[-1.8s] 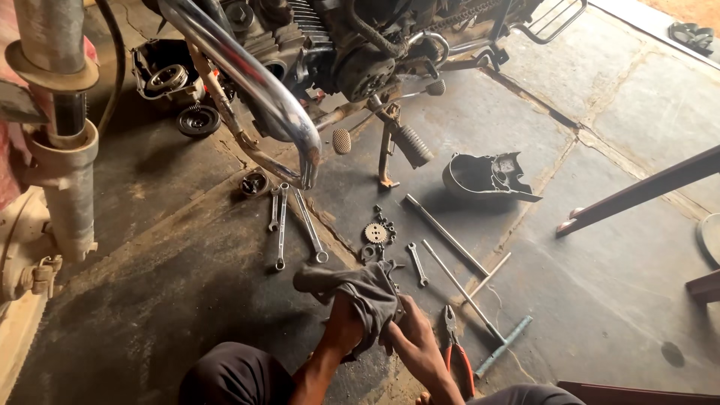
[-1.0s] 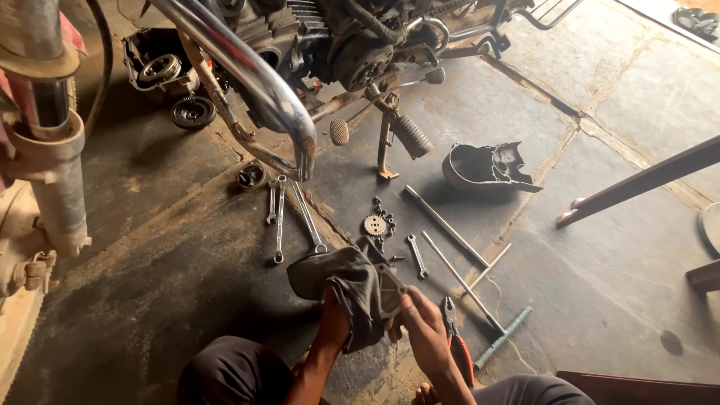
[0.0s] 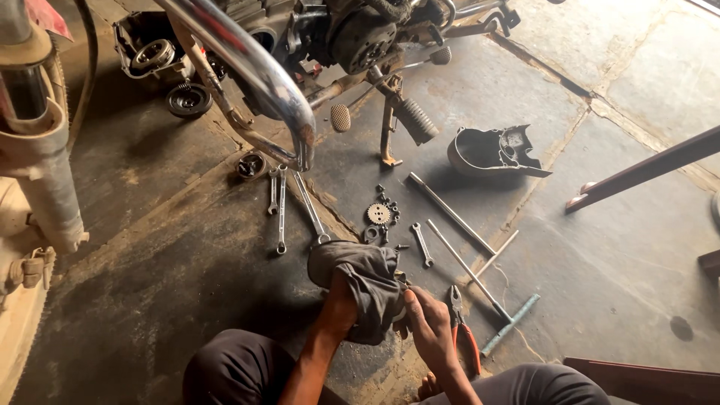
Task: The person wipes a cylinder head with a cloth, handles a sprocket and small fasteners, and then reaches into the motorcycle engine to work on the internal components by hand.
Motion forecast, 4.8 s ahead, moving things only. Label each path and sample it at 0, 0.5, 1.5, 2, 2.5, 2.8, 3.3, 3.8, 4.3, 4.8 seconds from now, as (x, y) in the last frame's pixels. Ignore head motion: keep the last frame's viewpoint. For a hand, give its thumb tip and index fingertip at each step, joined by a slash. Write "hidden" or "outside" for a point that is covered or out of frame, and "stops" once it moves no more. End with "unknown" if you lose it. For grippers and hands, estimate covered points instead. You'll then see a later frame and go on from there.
grey cloth rag: (362, 281) (361, 287) (360, 281) (356, 278) (352, 280) (335, 279) (339, 275) (339, 279) (367, 289) (383, 303)
finned cylinder head cover: (401, 295) (401, 296) (401, 278) (399, 280) (401, 279) (395, 287) (388, 276) (433, 268) (419, 279) (432, 281)
left hand: (330, 346)/(333, 334) (362, 291)/(362, 278) (390, 291)/(395, 276) (374, 301)/(393, 296) (383, 290)/(388, 296) (367, 275)/(370, 296) (368, 278)/(376, 275) (373, 291)/(377, 287) (384, 297)/(388, 293) (381, 327)/(391, 315)
right hand: (408, 295)/(398, 309) (409, 295)/(401, 298) (419, 297)/(406, 286) (413, 296)/(408, 276) (421, 291)/(409, 286) (422, 296)/(408, 299) (386, 306)/(410, 263) (449, 278)/(427, 255) (448, 278)/(426, 271) (471, 281)/(431, 262)

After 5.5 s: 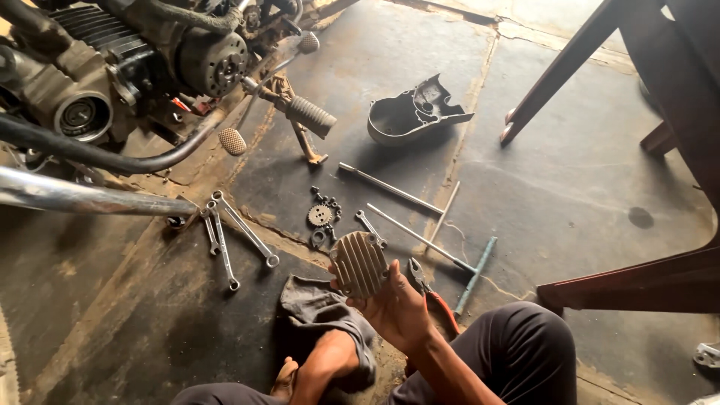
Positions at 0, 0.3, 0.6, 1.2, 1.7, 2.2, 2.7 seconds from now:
grey cloth rag: (321, 313) (319, 318) (310, 295) (310, 295) (310, 295) (310, 295) hidden
finned cylinder head cover: (360, 264) (361, 268) (370, 307) (360, 357) (346, 343) (319, 285) (307, 314)
left hand: (357, 361)/(357, 359) (352, 349)/(348, 349) (337, 344)/(331, 336) (307, 377)/(304, 357) (306, 362)/(305, 350) (313, 324)/(290, 298) (325, 333)/(284, 296)
right hand: (398, 262)/(351, 252) (398, 271)/(350, 257) (415, 310)/(347, 297) (418, 351)/(347, 335) (389, 325)/(346, 323) (333, 308)/(318, 288) (330, 334)/(323, 304)

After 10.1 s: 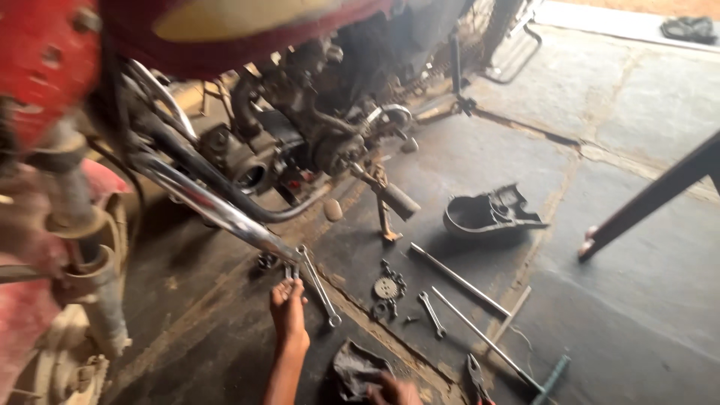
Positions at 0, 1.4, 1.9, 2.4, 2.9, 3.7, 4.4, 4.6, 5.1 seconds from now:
left hand: (297, 282)/(292, 280) (311, 272)/(305, 271) (343, 274)/(334, 269) (361, 283)/(359, 283) (366, 298)/(380, 297) (374, 302)/(382, 294) (374, 301)/(382, 294) stops
right hand: (374, 384)/(372, 375) (411, 297)/(411, 288) (409, 286)/(406, 280) (413, 292)/(416, 287) (384, 291)/(379, 285) (418, 269)/(415, 264) (415, 275)/(405, 269) stops

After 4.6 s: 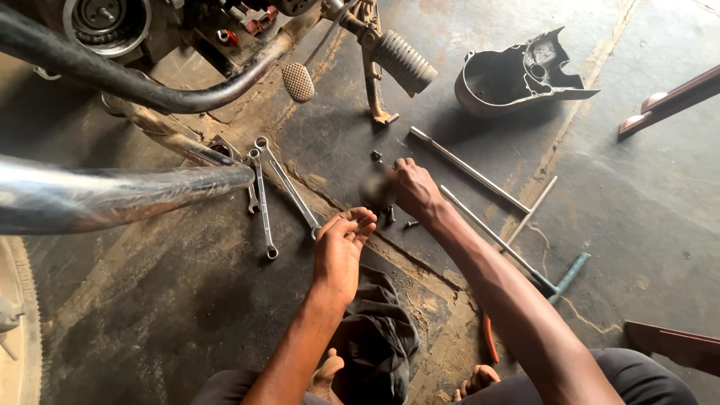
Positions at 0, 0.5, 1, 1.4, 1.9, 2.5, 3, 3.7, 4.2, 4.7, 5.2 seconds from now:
small metal nuts: (353, 225) (354, 229) (361, 231) (386, 235) (392, 236) (396, 231) (400, 233) hidden hidden hidden hidden
left hand: (352, 223)/(364, 214) (350, 217)/(365, 210) (346, 207)/(369, 210) (371, 216)/(398, 214) (381, 229)/(403, 218) (385, 230)/(401, 223) (392, 232)/(393, 230) (110, 166)/(119, 161) (82, 88)/(84, 67) (67, 92)/(67, 89) (50, 78)/(37, 77)
right hand: (400, 180)/(391, 172) (400, 179)/(397, 171) (369, 236)/(361, 223) (401, 244)/(393, 217) (406, 237)/(398, 219) (409, 234)/(404, 223) (412, 229)/(403, 230) (424, 224)/(415, 218) (426, 224)/(417, 220) (418, 233)/(409, 230) (427, 222)/(416, 219)

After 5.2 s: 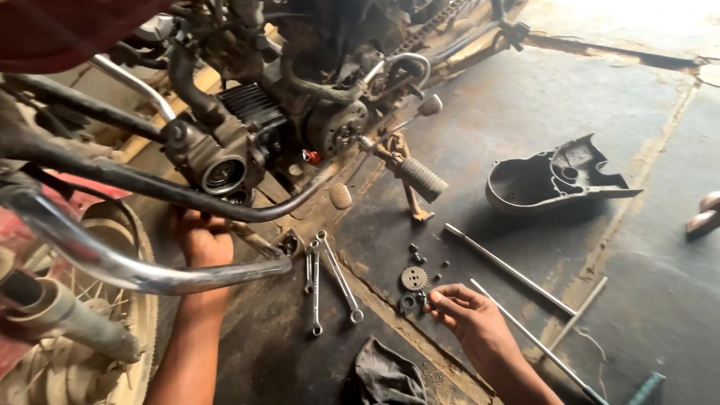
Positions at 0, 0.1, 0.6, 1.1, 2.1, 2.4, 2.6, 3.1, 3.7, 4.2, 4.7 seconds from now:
left hand: (195, 197)/(189, 198) (190, 197)/(192, 200) (198, 234)/(204, 227) (256, 306)/(262, 287) (177, 180)/(180, 179) (171, 179)/(175, 181) (170, 177)/(173, 182) (174, 174)/(175, 177) (185, 178)/(180, 171) (186, 176)/(181, 171) (179, 210)/(183, 211)

